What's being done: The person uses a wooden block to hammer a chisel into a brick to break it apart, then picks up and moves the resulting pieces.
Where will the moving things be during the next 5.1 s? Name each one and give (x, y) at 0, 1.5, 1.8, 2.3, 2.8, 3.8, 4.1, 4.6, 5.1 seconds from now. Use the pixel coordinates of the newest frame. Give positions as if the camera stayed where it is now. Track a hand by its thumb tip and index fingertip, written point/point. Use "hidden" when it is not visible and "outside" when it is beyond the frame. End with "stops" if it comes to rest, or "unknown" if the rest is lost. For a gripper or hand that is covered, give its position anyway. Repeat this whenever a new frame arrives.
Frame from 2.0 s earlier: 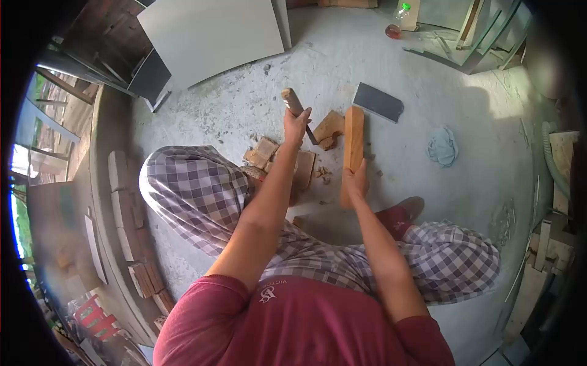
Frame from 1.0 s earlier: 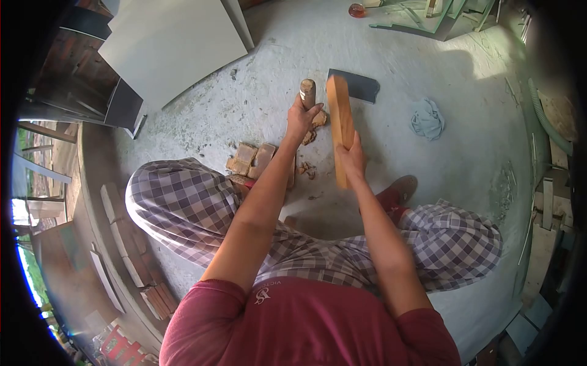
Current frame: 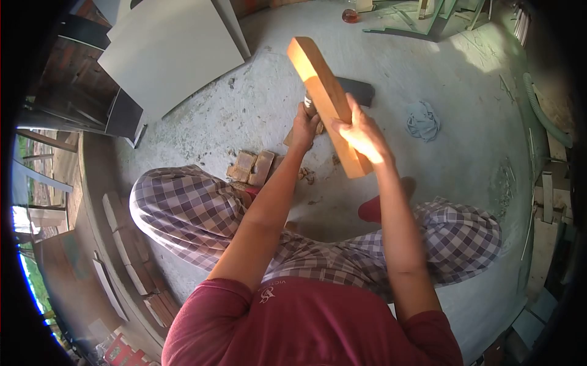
wooden-handled chisel: (309, 106) (320, 104) (323, 103) (329, 109) (330, 112) (293, 111) (294, 114) (305, 116) (307, 118)
long wooden block: (330, 107) (359, 110) (371, 94) (367, 113) (361, 122) (345, 119) (346, 118) (337, 119) (344, 118)
left hand: (320, 113)/(313, 107) (325, 115)/(315, 109) (329, 117)/(319, 109) (332, 121)/(324, 111) (330, 128)/(323, 118) (303, 119)/(294, 111) (303, 121)/(294, 114) (312, 125)/(303, 116) (311, 131)/(304, 122)
right hand: (335, 124)/(352, 98) (359, 112)/(369, 91) (366, 102)/(380, 79) (367, 112)/(379, 91) (362, 122)/(371, 105) (345, 120)/(354, 104) (346, 118)/(355, 101) (335, 117)/(344, 96) (345, 117)/(349, 97)

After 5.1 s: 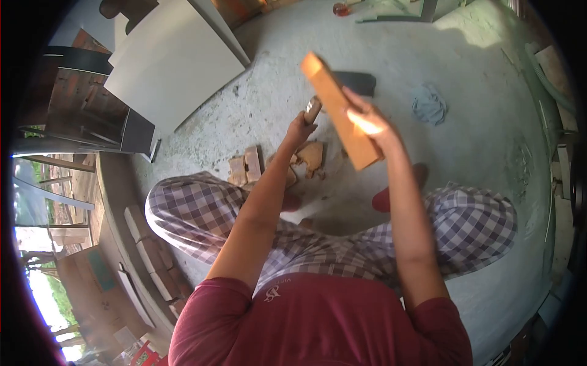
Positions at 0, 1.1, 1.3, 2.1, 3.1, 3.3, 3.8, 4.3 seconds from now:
wooden-handled chisel: (310, 115) (271, 116) (271, 117) (280, 116) (283, 117) (293, 115) (310, 121) (316, 119)
long wooden block: (341, 111) (333, 117) (335, 117) (307, 121) (339, 112) (340, 111) (339, 108) (330, 109)
left hand: (316, 127)/(308, 120) (282, 116)/(269, 115) (282, 118)/(268, 116) (290, 120)/(279, 117) (293, 115)/(286, 112) (304, 116)/(298, 112) (320, 127)/(314, 116) (324, 125)/(321, 115)
right hand: (341, 110)/(344, 88) (330, 116)/(339, 99) (332, 115)/(340, 98) (306, 120)/(310, 91) (337, 111)/(344, 93) (337, 110)/(344, 91) (337, 109)/(344, 90) (331, 116)/(335, 89)

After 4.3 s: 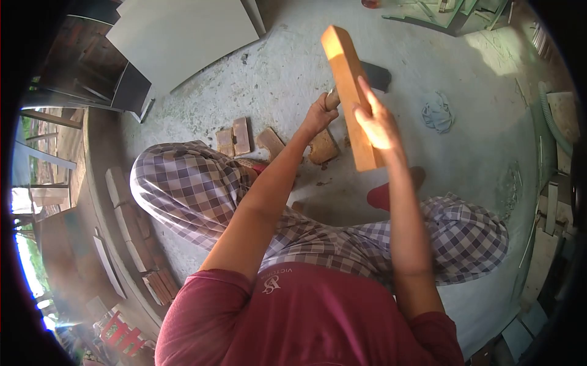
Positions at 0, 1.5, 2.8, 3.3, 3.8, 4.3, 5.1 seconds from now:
wooden-handled chisel: (329, 103) (292, 97) (295, 104) (294, 107) (294, 108) (286, 103) (286, 110)
long wooden block: (354, 98) (349, 113) (336, 146) (336, 145) (337, 145) (344, 146) (352, 148)
mortar-covered brick piece: (323, 147) (323, 147) (304, 141) (305, 140) (311, 142) stops
left hand: (337, 111)/(335, 101) (302, 105)/(299, 97) (305, 104)/(301, 101) (303, 107)/(298, 103) (302, 107)/(300, 103) (295, 106)/(291, 99) (295, 108)/(291, 105)
right hand: (354, 106)/(363, 79) (348, 115)/(357, 95) (335, 153)/(335, 128) (336, 152)/(335, 127) (337, 153)/(336, 128) (343, 151)/(341, 126) (351, 152)/(349, 127)

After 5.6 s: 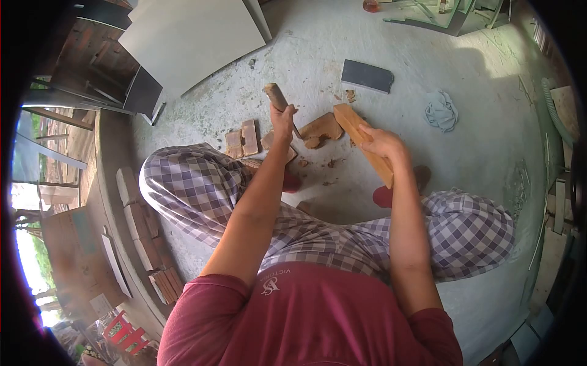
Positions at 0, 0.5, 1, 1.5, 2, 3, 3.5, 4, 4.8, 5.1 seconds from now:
wooden-handled chisel: (283, 108) (290, 107) (306, 111) (290, 107) (295, 109) (297, 105) (295, 106) (279, 100) (306, 95) (315, 96)
long wooden block: (366, 144) (359, 149) (361, 151) (360, 150) (360, 151) (360, 151) (360, 151) (357, 148) (357, 147) (372, 99)
mortar-covered brick piece: (322, 129) (317, 130) (317, 130) (317, 130) (317, 130) (317, 130) (317, 130) (314, 119) stops
left hand: (292, 106)/(284, 99) (299, 104)/(291, 96) (316, 111)/(311, 107) (297, 103)/(290, 100) (307, 108)/(300, 103) (305, 99)/(297, 96) (305, 107)/(297, 103) (288, 92)/(275, 89) (316, 99)/(311, 94) (324, 97)/(317, 91)

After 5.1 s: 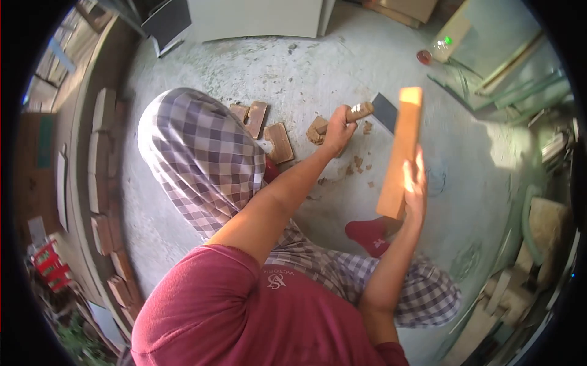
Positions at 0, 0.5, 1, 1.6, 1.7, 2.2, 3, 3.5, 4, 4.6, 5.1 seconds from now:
wooden-handled chisel: (347, 117) (346, 121) (348, 121) (349, 119) (349, 121) (347, 119) (342, 117) (310, 99) (304, 95) (310, 88) (350, 119)
long wooden block: (402, 154) (448, 132) (451, 131) (462, 135) (440, 131) (469, 147) (441, 142) (353, 171) (353, 190) (357, 181) (361, 172)
mortar-covered brick piece: (317, 130) (317, 130) (317, 130) (317, 130) (317, 130) (317, 130) (317, 130) (328, 138) (325, 142) (314, 140) (296, 133)
left hand: (354, 123)/(351, 115) (357, 125)/(354, 115) (360, 126)/(357, 116) (359, 126)/(357, 114) (362, 126)/(357, 116) (355, 127)/(353, 116) (351, 121)/(347, 112) (318, 106)/(310, 100) (316, 92)/(307, 87) (321, 88)/(314, 83) (356, 125)/(351, 116)
right hand: (407, 162)/(418, 147) (439, 154)/(465, 142) (433, 155)/(461, 144) (451, 156)/(473, 146) (433, 154)/(452, 145) (477, 170)/(483, 155) (439, 165)/(426, 137) (350, 173)/(370, 158) (351, 186)/(365, 170) (355, 179)/(370, 163) (359, 170)/(376, 161)

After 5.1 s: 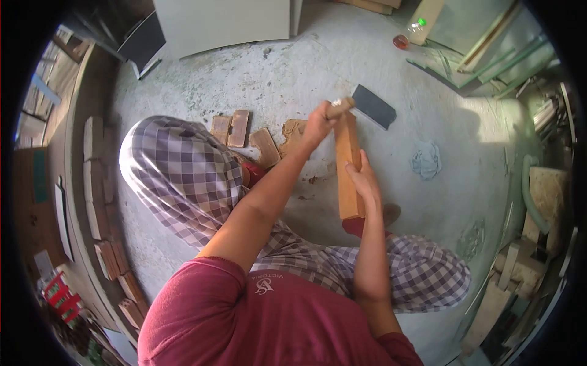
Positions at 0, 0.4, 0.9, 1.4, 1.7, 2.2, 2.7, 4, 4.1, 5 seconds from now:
wooden-handled chisel: (330, 113) (332, 122) (323, 123) (319, 122) (312, 112) (310, 109) (306, 109) (304, 114) (307, 113) (274, 90)
long wooden block: (349, 165) (423, 130) (411, 133) (367, 143) (403, 134) (360, 145) (341, 139) (376, 135) stops
left hand: (337, 119)/(331, 111) (342, 128)/(340, 118) (333, 128)/(332, 118) (328, 127)/(327, 118) (321, 115)/(318, 107) (319, 114)/(315, 106) (316, 110)/(312, 103) (314, 117)/(312, 109) (317, 115)/(314, 107) (285, 87)/(276, 85)
right hand: (346, 163)/(362, 151) (410, 143)/(433, 138) (409, 144)/(427, 137) (368, 147)/(382, 137) (405, 143)/(420, 136) (367, 144)/(368, 137) (349, 136)/(363, 120) (380, 136)/(387, 123) (386, 136)/(393, 125) (383, 137)/(392, 126)

